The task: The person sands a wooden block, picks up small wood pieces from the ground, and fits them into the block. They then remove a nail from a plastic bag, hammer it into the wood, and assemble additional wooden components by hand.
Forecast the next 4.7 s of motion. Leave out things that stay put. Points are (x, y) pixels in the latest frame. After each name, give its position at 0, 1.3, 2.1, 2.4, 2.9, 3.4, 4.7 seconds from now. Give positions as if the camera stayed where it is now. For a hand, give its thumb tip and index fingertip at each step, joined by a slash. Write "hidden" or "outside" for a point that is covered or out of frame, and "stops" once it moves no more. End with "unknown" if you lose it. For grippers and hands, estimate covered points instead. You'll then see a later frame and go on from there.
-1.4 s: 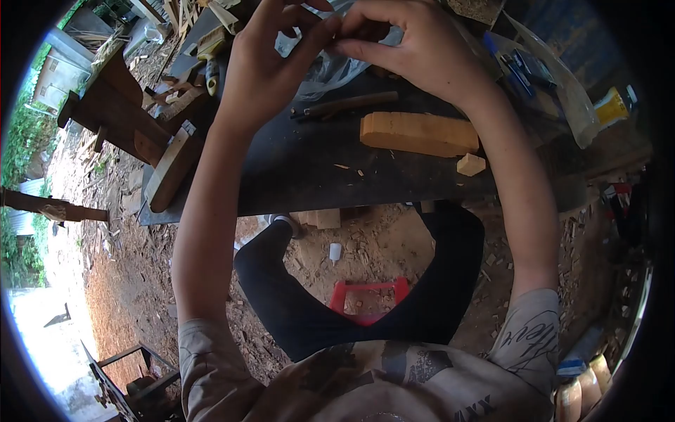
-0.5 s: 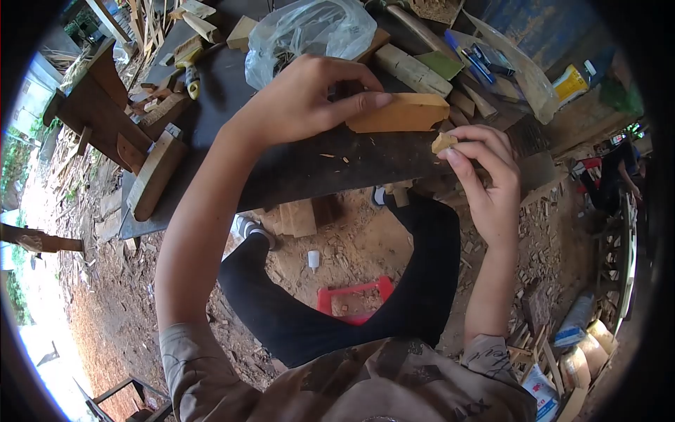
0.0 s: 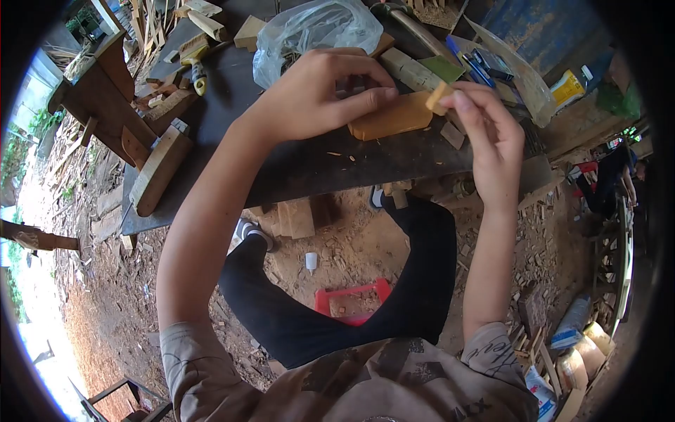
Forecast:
long orange wooden block: (392, 116) (401, 114) (401, 111) (401, 114) (401, 117) (396, 120) (406, 122)
small wood piece: (439, 98) (383, 123) (382, 129) (379, 124) (383, 124) (382, 127) (389, 132)
small metal nail: hidden (417, 115) (426, 99) (410, 97) (382, 97) (378, 109) hidden
left hand: (387, 98)/(389, 85) (377, 144)/(382, 100) (377, 147)/(381, 115) (376, 146)/(375, 105) (380, 147)/(365, 106) (378, 146)/(364, 107) (373, 143)/(385, 122)
right hand: (457, 99)/(444, 100) (419, 118)/(416, 119) (423, 105)/(419, 89) (419, 98)/(411, 86) (398, 106)/(397, 90) (393, 115)/(392, 105) (400, 112)/(393, 104)

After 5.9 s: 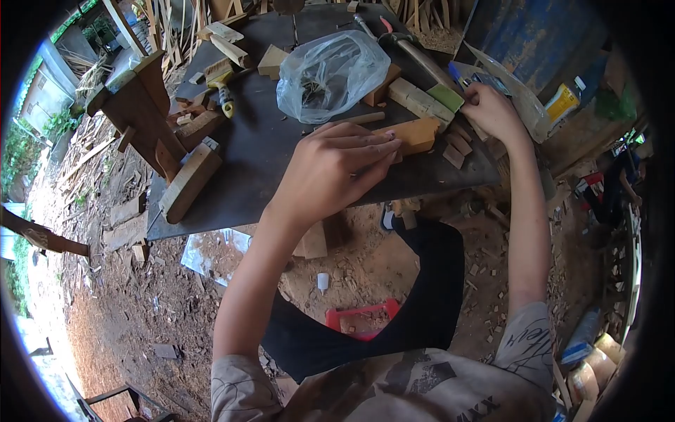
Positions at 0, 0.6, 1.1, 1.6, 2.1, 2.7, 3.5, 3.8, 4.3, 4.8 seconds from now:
claw hammer with wooden handle: (428, 64) (534, 86) (468, 128) (459, 129) (457, 135) (454, 135) (460, 135) (467, 131) (454, 143) (465, 140)
right hand: (461, 104)/(469, 100) (531, 124)/(509, 103) (476, 170)/(483, 130) (470, 165)/(474, 124) (469, 170)/(472, 131) (465, 166)/(472, 122) (466, 168)/(472, 123) (466, 167)/(475, 123) (461, 173)/(468, 129) (464, 174)/(473, 135)

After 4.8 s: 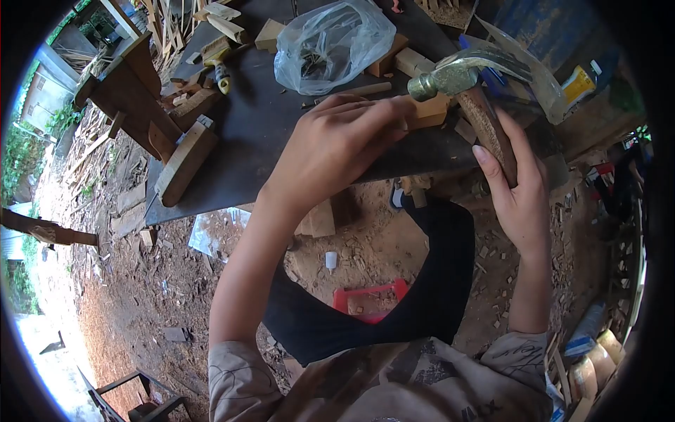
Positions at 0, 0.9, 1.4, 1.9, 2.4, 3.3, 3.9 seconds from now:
claw hammer with wooden handle: (480, 114) (471, 125) (486, 130) (499, 134) (524, 153) (471, 163) (507, 180)
left hand: (394, 139)/(405, 105) (389, 136)/(380, 110) (387, 142)/(378, 113) (389, 142)/(378, 115) (390, 143)/(376, 114) stops
right hand: (480, 150)/(489, 108) (473, 161)/(483, 116) (479, 161)/(494, 118) (485, 168)/(506, 125) (495, 179)/(524, 139) (448, 191)/(479, 155) (462, 196)/(498, 166)

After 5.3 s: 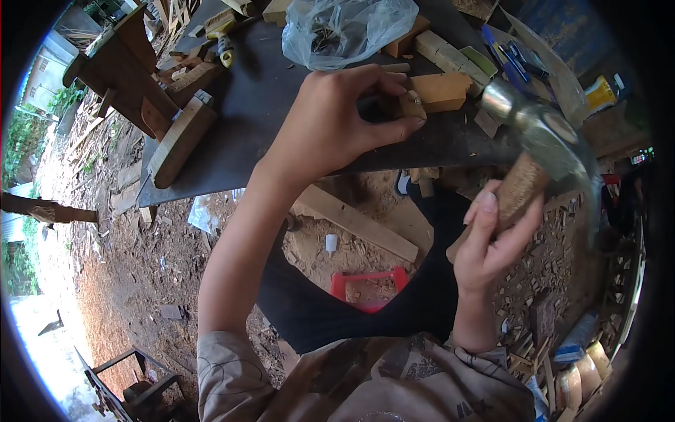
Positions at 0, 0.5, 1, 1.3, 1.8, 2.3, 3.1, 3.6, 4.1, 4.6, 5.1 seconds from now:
small wood piece: (412, 107) (412, 106) (411, 107) (421, 118) (435, 129) (445, 139) (432, 117) (428, 120) stops
claw hammer with wooden handle: (523, 179) (498, 169) (493, 146) (496, 158) (495, 152) (503, 179) (504, 192) (502, 179) (504, 159) (509, 158) (513, 155)
left hand: (405, 125)/(394, 90) (405, 124)/(396, 91) (410, 129)/(399, 86) (419, 129)/(401, 72) (409, 122)/(413, 104) (422, 160)/(440, 138) (434, 131)/(434, 108) (426, 137)/(428, 108) (419, 135)/(419, 103) (423, 132)/(429, 105) (420, 133)/(428, 105)
right hand: (479, 196)/(518, 167) (464, 186)/(500, 151) (477, 175)/(502, 143) (477, 182)/(503, 150) (480, 181)/(502, 152) (490, 205)/(509, 177) (492, 221)/(507, 194) (493, 207)/(510, 173) (502, 185)/(518, 138) (505, 187)/(521, 138) (509, 186)/(527, 137)

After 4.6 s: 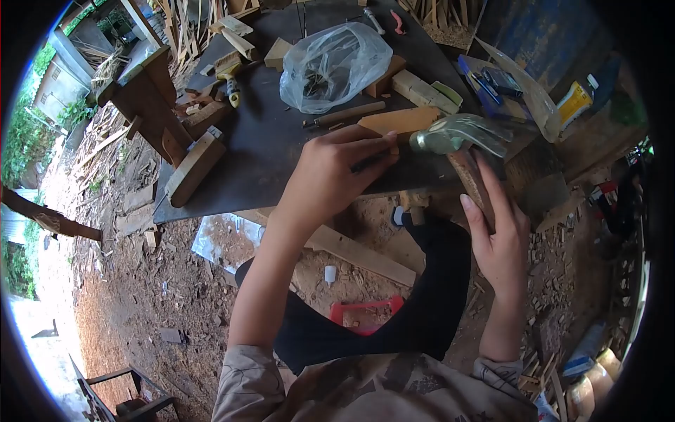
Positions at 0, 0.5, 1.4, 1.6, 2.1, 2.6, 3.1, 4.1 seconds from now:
claw hammer with wooden handle: (468, 174) (471, 170) (469, 171) (456, 173) (454, 172) (456, 172) (473, 168) (455, 181)
right hand: (467, 200)/(477, 155) (470, 198)/(482, 153) (469, 197)/(479, 149) (458, 202)/(466, 154) (455, 201)/(464, 152) (458, 201)/(464, 152) (464, 198)/(483, 147) (453, 208)/(468, 164)

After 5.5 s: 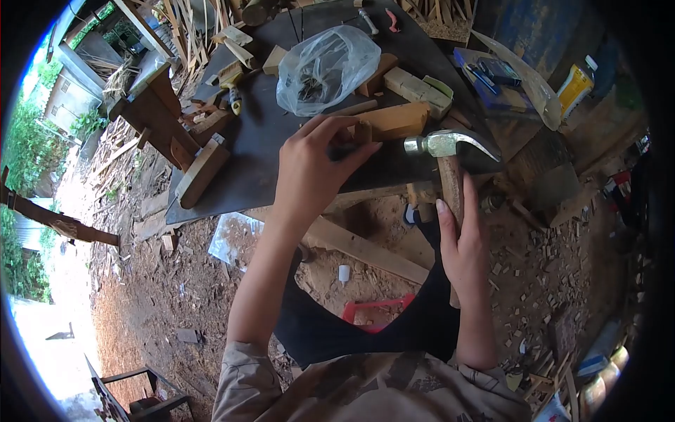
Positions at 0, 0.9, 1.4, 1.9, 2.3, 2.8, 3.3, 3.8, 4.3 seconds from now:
claw hammer with wooden handle: (450, 179) (452, 180) (451, 180) (450, 181) (455, 124) (468, 121) (413, 150) (408, 147) (408, 144)
right hand: (442, 206)/(463, 170) (441, 206)/(461, 174) (441, 205)/(460, 175) (441, 206)/(461, 171) (448, 152)/(463, 100) (453, 153)/(475, 103) (412, 179)/(424, 133) (411, 180)/(417, 130) (411, 174)/(418, 124)

